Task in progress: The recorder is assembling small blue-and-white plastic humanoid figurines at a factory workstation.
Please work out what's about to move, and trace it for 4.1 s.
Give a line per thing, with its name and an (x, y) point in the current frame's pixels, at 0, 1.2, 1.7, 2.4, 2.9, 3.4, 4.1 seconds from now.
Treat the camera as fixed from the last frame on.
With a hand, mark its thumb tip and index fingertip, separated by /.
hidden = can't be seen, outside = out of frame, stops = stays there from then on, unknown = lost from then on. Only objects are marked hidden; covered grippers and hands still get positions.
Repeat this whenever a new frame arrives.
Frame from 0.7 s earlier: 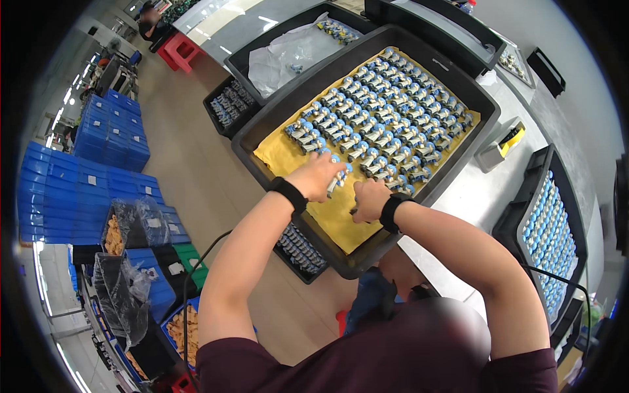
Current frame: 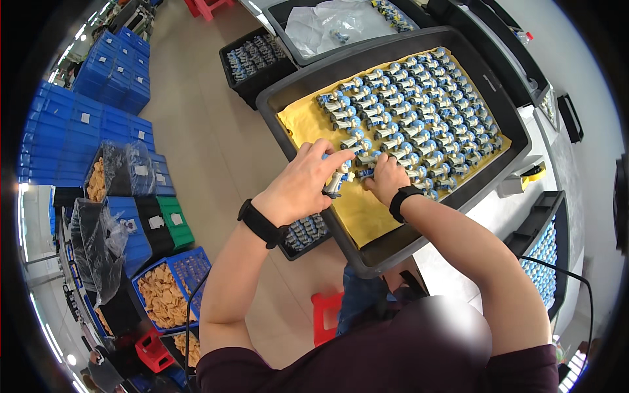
blue-and-white figurine: hidden (439, 190) (486, 265) (481, 273) (479, 277) (479, 281) (483, 317)
blue-and-white figurine: (339, 178) (400, 186) (408, 204) (408, 204) (415, 212) (399, 186) hidden
blue-and-white figurine: (325, 160) hidden hidden (376, 195) hidden hidden hidden
left hand: (325, 197)/(351, 158) (380, 202)/(407, 176) (379, 190)/(392, 180) (369, 180)/(375, 164) (387, 208)/(399, 196) (371, 182)/(372, 172) (475, 325)/(492, 304)
right hand: (365, 186)/(385, 166) (446, 183)/(443, 173) (494, 264)/(492, 256) (489, 273)/(488, 266) (488, 277)/(486, 272) (489, 284)/(485, 275) (488, 320)/(488, 309)

